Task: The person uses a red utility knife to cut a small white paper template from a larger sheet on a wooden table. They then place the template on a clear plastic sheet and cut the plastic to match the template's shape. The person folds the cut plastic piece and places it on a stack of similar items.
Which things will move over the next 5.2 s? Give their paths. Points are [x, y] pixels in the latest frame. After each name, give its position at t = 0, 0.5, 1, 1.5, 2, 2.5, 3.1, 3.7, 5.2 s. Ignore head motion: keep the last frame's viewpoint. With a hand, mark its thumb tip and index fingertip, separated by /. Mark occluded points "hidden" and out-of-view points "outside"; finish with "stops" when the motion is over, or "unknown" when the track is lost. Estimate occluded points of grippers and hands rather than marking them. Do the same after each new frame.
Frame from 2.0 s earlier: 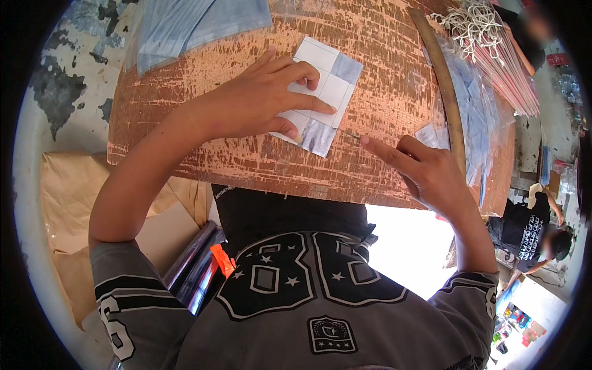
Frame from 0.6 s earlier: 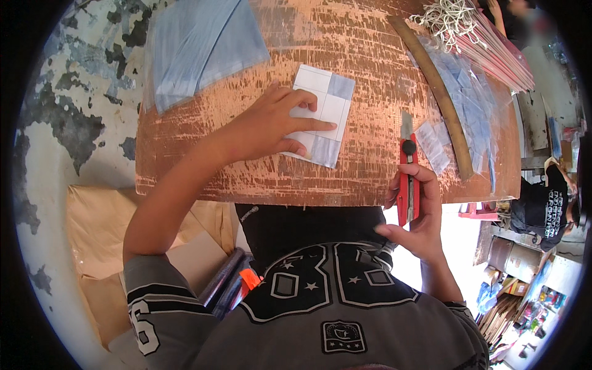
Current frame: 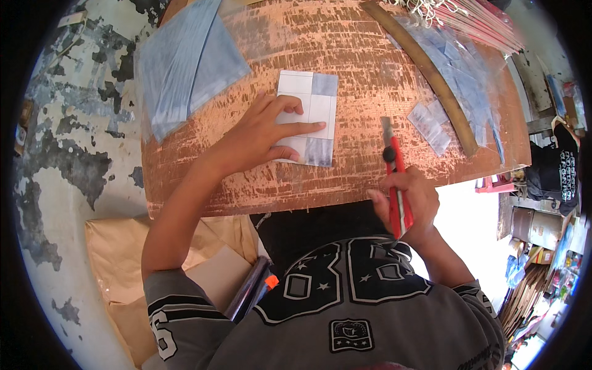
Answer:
red utility knife: [396, 179] [334, 192] [329, 190] [325, 192] [331, 189] [412, 186] [368, 177] [370, 174] [338, 183]
right hand: [371, 190]/[386, 178] [325, 201]/[323, 191] [322, 197]/[320, 188] [315, 199]/[316, 188] [319, 198]/[320, 186] [430, 183]/[412, 191] [368, 181]/[358, 175] [366, 180]/[360, 173] [326, 185]/[329, 176]

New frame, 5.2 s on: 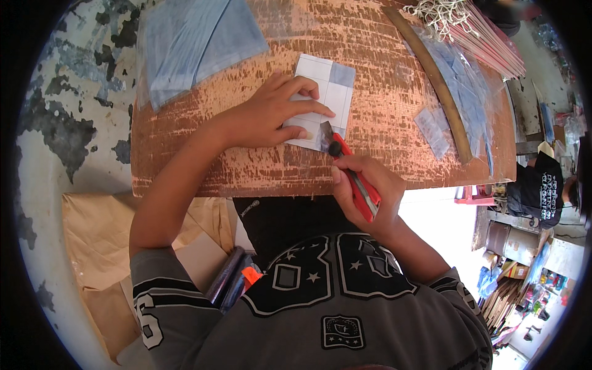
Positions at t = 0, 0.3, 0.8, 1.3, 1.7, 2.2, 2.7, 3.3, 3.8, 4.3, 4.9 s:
red utility knife: [351, 171] [347, 172] [332, 179] [331, 181] [334, 178] [332, 179] [327, 186] [322, 200] [318, 202] [320, 208] [437, 140]
left hand: [305, 135]/[328, 117] [307, 135]/[328, 116] [306, 134]/[329, 118] [304, 134]/[329, 118] [305, 132]/[330, 118] [305, 132]/[329, 117] [303, 132]/[330, 117] [303, 131]/[330, 117] [302, 131]/[329, 116] [302, 133]/[327, 115] [304, 133]/[320, 107]
right hand: [338, 173]/[343, 163] [332, 174]/[338, 164] [313, 188]/[322, 175] [310, 192]/[321, 180] [315, 186]/[324, 175] [314, 187]/[322, 177] [308, 199]/[318, 185] [302, 214]/[313, 201] [300, 218]/[310, 205] [305, 222]/[315, 210] [422, 144]/[435, 131]

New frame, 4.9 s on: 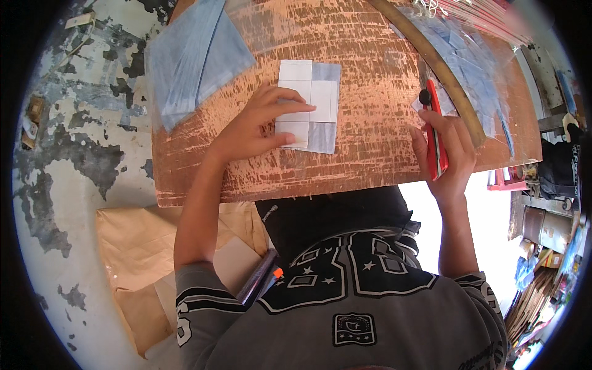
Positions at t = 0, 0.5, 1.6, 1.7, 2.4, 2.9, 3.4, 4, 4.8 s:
red utility knife: [432, 124] [440, 105] [428, 100] [426, 101] [415, 101] [416, 109] stops
white paper template: [304, 100] [300, 102] [201, 135] [202, 139] [203, 147] [199, 151] [194, 154] stops
clear rectangular plastic sheet: [321, 133] [321, 133] [321, 133] [321, 133] [321, 133] [321, 133] [321, 133] [307, 106] [280, 73]
left hand: [296, 137]/[309, 110] [302, 132]/[262, 106] [193, 162]/[190, 160] [193, 164]/[187, 161] [198, 168]/[182, 163] [194, 172]/[174, 168] [282, 195]/[285, 167] [282, 186]/[283, 155] [259, 140]/[256, 118]
right hand: [418, 131]/[428, 114] [421, 129]/[437, 98] [407, 137]/[427, 90] [406, 137]/[424, 91] [407, 134]/[419, 92] [404, 93]/[400, 66] [317, 59]/[308, 49] [306, 58]/[308, 52] [314, 21]/[311, 24]

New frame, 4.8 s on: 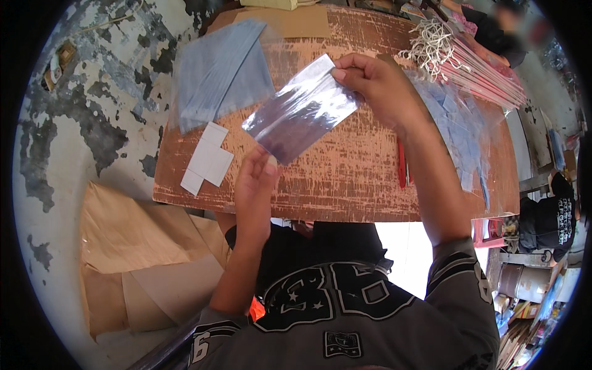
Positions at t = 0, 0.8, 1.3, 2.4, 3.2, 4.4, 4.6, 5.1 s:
clear rectangular plastic sheet: [302, 110] [300, 104] [304, 116] [305, 118] [304, 117] [314, 127] stops
left hand: [268, 161]/[268, 143] [261, 116]/[262, 114] [266, 133]/[259, 125] [267, 132]/[258, 125] [265, 131]/[257, 126] [264, 125]/[262, 132] [261, 124]/[259, 130] [256, 124]/[256, 128]
right hand: [334, 74]/[331, 75] [350, 93]/[347, 89] [347, 108]/[345, 101] [349, 115]/[346, 102] [348, 112]/[348, 103] [365, 113]/[357, 114] [368, 117]/[360, 121] [369, 123]/[361, 131]

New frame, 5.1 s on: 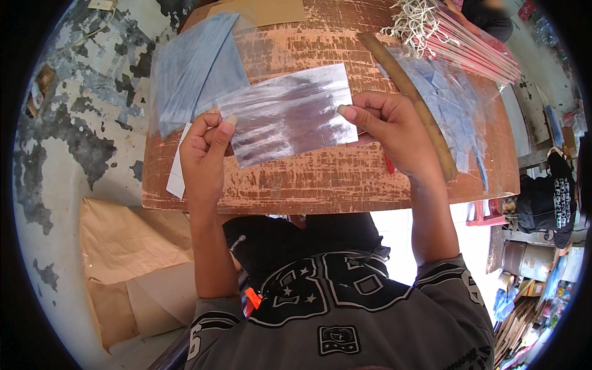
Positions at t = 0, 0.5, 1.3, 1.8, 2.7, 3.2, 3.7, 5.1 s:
clear rectangular plastic sheet: [289, 114] [287, 116] [288, 116] [293, 110] [298, 107] [302, 106] [302, 107] [296, 106]
left hand: [227, 122]/[228, 126] [229, 125]/[228, 126] [228, 125]/[228, 126] [240, 128]/[247, 122] [251, 135]/[251, 118] [255, 137]/[253, 116] [255, 136]/[253, 117] [247, 134]/[242, 118]
right hand: [345, 109]/[338, 117] [341, 115]/[338, 119] [338, 116]/[335, 116] [346, 107]/[346, 112] [350, 105]/[350, 108] [352, 105]/[352, 105] [354, 105]/[354, 109] [346, 105]/[342, 105]

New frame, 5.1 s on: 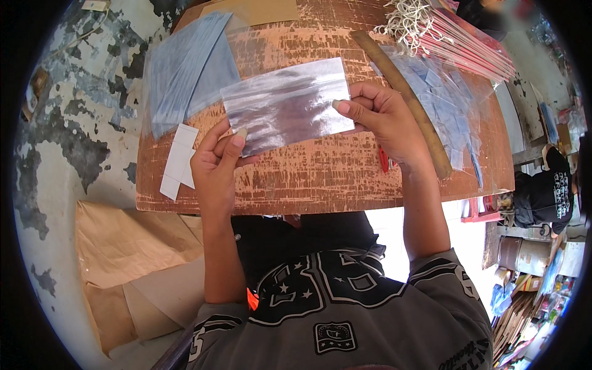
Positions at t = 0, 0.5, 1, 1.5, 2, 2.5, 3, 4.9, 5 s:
left hand: [240, 134]/[235, 118] [239, 133]/[232, 115] [242, 133]/[238, 117] [245, 132]/[242, 113] [241, 134]/[240, 117] [247, 125]/[249, 106] [249, 127]/[248, 109] stops
right hand: [340, 104]/[335, 104] [338, 104]/[335, 100] [340, 103]/[335, 100] [341, 101]/[337, 101] [339, 102]/[332, 98] [331, 110]/[329, 108] [330, 112]/[329, 110] [335, 108]/[336, 95] [335, 108]/[335, 100]

